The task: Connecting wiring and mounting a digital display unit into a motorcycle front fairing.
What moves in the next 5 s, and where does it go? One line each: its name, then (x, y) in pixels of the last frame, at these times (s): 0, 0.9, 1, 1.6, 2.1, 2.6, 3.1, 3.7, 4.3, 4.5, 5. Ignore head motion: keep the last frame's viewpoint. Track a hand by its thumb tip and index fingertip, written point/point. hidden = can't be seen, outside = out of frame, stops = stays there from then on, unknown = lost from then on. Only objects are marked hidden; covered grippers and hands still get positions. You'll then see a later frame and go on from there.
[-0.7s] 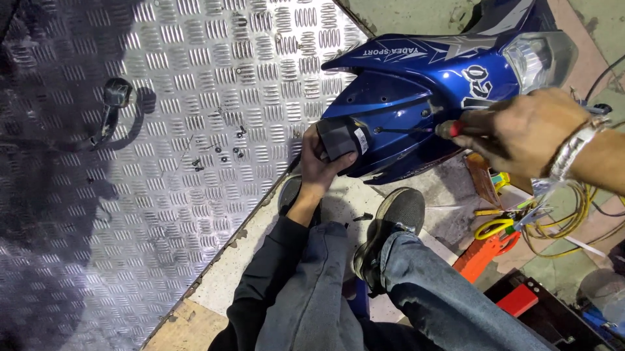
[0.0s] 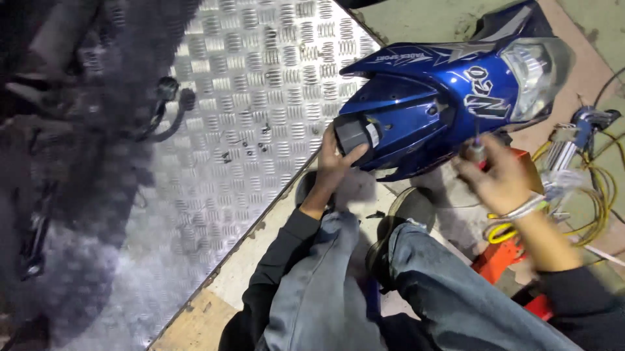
red-handled screwdriver: (477, 146) (453, 202) stops
black cover panel with orange logo: hidden outside outside outside (381, 109) (376, 111) (376, 111) (373, 114) (371, 109) (371, 109) (356, 97)
left hand: (364, 150)/(340, 120) (351, 39)/outside outside outside (352, 114)/(344, 118) (254, 118)/(250, 104) (350, 165)/(347, 163) (366, 162)/(358, 153) (362, 147)/(357, 149) (360, 147)/(357, 149) (348, 137)/(345, 138)
right hand: (459, 165)/(460, 148) (408, 167)/(434, 155) (402, 161)/(433, 146) (395, 174)/(421, 157) (393, 173)/(418, 158) (398, 174)/(432, 154) (370, 187)/(376, 176) (400, 165)/(404, 157) (401, 159)/(406, 154) stops

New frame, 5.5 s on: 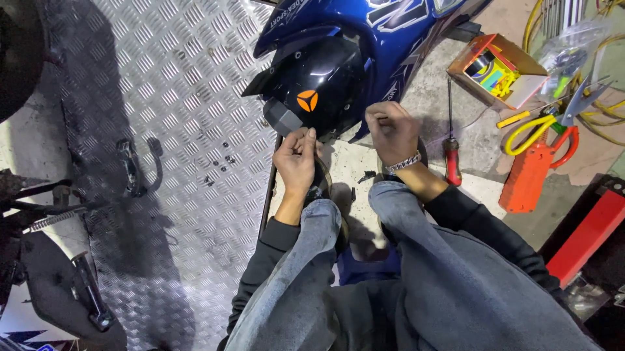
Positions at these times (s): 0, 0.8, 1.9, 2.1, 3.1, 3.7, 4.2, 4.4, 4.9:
left hand: (311, 131)/(314, 133) (304, 117)/(305, 120) (310, 125)/(306, 126) (316, 127)/(310, 127) (315, 129)/(312, 131) (316, 132)/(312, 134) (307, 136)/(305, 137) (291, 138)/(270, 136) (318, 145)/(311, 136)
right hand: (368, 113)/(366, 109) (322, 150)/(329, 153) (326, 155)/(325, 153) (356, 140)/(352, 134) (350, 104)/(349, 104) (346, 110)/(346, 111) (345, 113)/(343, 105) (342, 120)/(340, 105) (337, 145)/(348, 107)

